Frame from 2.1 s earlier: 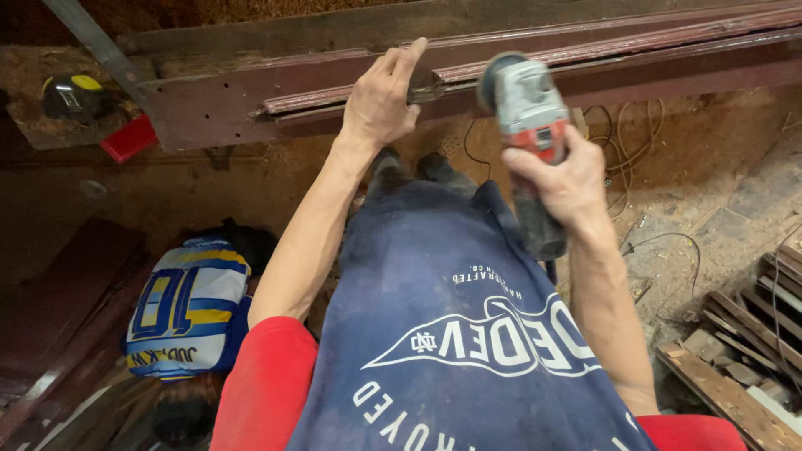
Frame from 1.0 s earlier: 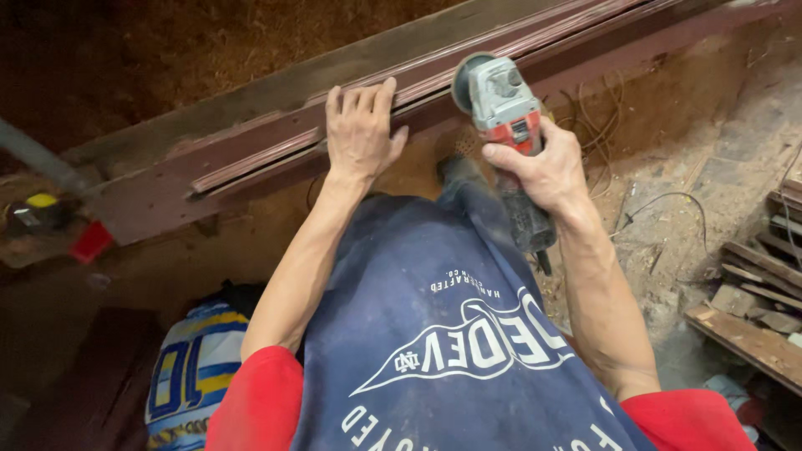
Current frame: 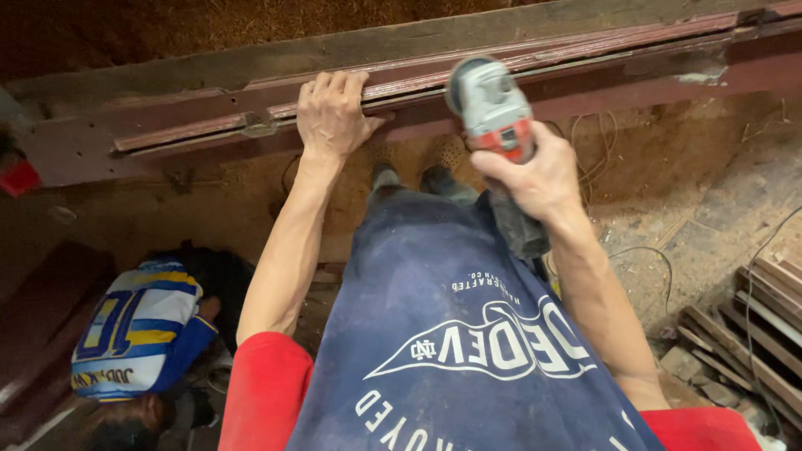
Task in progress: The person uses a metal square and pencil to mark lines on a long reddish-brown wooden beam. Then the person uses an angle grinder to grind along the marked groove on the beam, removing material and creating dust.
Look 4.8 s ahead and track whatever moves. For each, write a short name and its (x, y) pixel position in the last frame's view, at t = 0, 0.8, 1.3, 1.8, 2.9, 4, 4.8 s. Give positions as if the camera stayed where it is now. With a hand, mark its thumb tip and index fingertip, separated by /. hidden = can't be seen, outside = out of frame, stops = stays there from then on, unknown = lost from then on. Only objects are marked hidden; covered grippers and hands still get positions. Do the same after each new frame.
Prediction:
grey and orange angle grinder: (503, 145) (540, 143) (500, 143) (725, 115) (611, 127) (698, 119) (750, 102)
left hand: (383, 119)/(364, 77) (376, 122)/(361, 85) (386, 120)/(373, 81) (483, 99)/(474, 62) (466, 104)/(458, 58) (517, 95)/(518, 53) (590, 64)/(596, 35)
right hand: (478, 159)/(502, 130) (514, 147)/(529, 132) (476, 153)/(501, 133) (706, 114)/(714, 105) (589, 135)/(603, 119) (681, 124)/(689, 112) (735, 108)/(739, 97)

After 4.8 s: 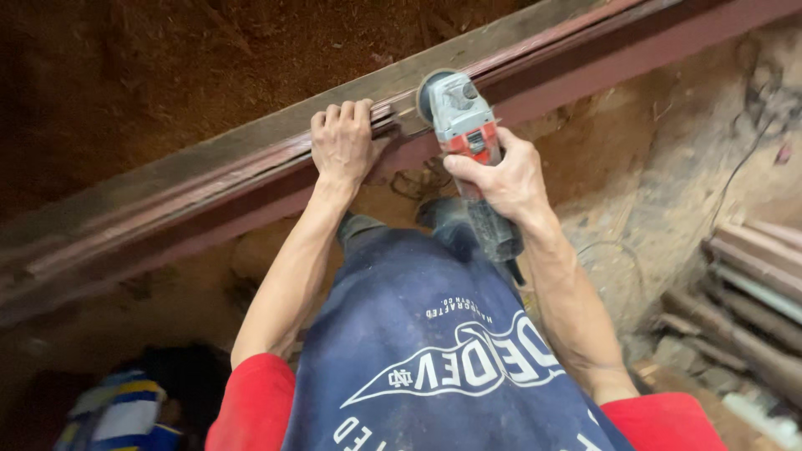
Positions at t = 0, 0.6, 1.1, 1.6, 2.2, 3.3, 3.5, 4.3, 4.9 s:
grey and orange angle grinder: (474, 150) (581, 105) (486, 141) (527, 132) (503, 143) (617, 88) (548, 114) (754, 33) (613, 90)
left hand: (379, 133)/(363, 112) (403, 136)/(380, 114) (402, 137)/(381, 115) (402, 140)/(381, 115) (409, 135)/(388, 105) (454, 112)/(429, 80) (446, 116)/(425, 82) (519, 88)/(500, 56) (495, 96)/(477, 62)
right hand: (455, 161)/(473, 144) (562, 111)/(568, 97) (464, 157)/(479, 135) (502, 140)/(511, 128) (480, 155)/(495, 137) (602, 102)/(607, 83) (536, 130)/(545, 102) (733, 43)/(731, 38) (601, 104)/(607, 80)

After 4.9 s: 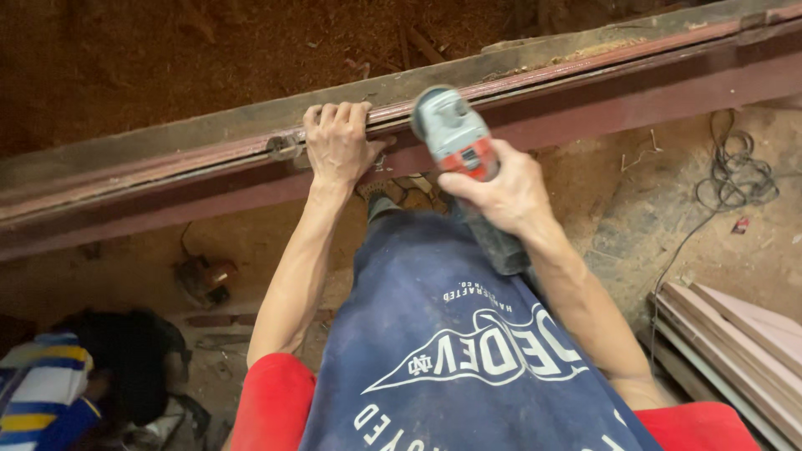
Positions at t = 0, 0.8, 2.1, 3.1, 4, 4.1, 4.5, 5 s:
grey and orange angle grinder: (470, 165) (676, 127) (700, 120) (645, 133) (734, 131) (702, 133) (672, 131) (700, 122)
left hand: (389, 141)/(367, 108) (503, 115)/(491, 75) (482, 119)/(479, 79) (511, 114)/(500, 74) (594, 93)/(592, 54) (579, 98)/(580, 61) (559, 106)/(566, 65) (559, 105)/(568, 62)
right hand: (449, 180)/(474, 152) (657, 128)/(659, 120) (676, 121)/(676, 112) (622, 136)/(631, 127) (719, 133)/(724, 118) (683, 136)/(698, 109) (656, 135)/(671, 111) (679, 124)/(689, 110)

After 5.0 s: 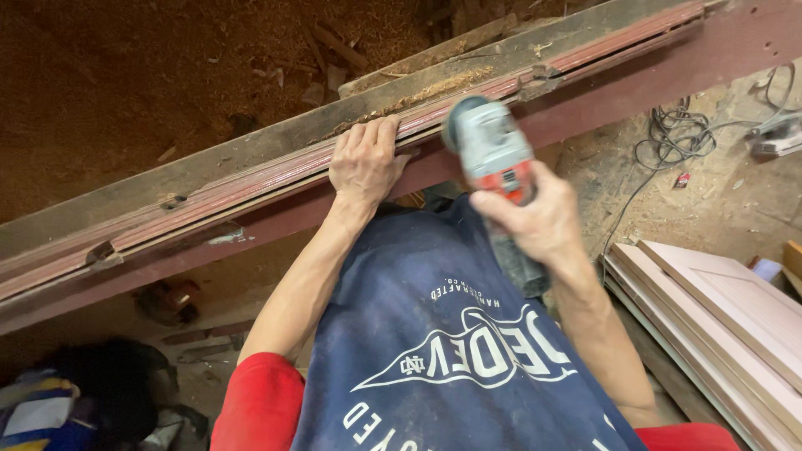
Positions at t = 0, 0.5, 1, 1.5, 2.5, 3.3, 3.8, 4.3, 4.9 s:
grey and orange angle grinder: (506, 188) (586, 170) (624, 148) (707, 129) (616, 164) (666, 143) (735, 124) (714, 148) (705, 143)
left hand: (405, 155)/(395, 120) (426, 147)/(411, 116) (494, 122)/(488, 86) (500, 130)/(492, 95) (491, 133)/(493, 95) (482, 130)/(492, 94) (488, 126)/(494, 93) (501, 125)/(495, 92) (493, 128)/(495, 94)
right hand: (479, 198)/(505, 169) (564, 176)/(576, 153) (609, 157)/(622, 126) (689, 132)/(689, 116) (601, 176)/(616, 139) (655, 150)/(659, 127) (719, 122)/(717, 114) (706, 149)/(702, 126) (689, 145)/(689, 127)

